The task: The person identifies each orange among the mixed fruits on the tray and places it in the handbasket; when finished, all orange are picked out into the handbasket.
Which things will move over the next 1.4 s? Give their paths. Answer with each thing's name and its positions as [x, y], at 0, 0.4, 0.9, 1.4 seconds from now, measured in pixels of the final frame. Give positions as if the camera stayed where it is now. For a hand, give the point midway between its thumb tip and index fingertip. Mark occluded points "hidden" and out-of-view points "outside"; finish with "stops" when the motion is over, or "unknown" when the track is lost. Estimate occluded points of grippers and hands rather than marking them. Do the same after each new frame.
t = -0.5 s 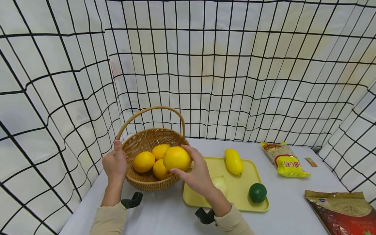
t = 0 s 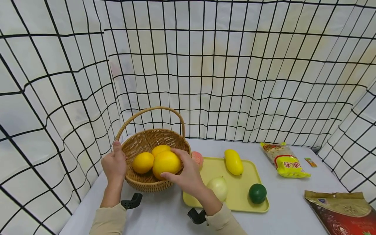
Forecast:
orange: [166, 164] [162, 168] [153, 173] [148, 174]
right hand: [160, 161] [154, 165] [157, 165] [170, 156]

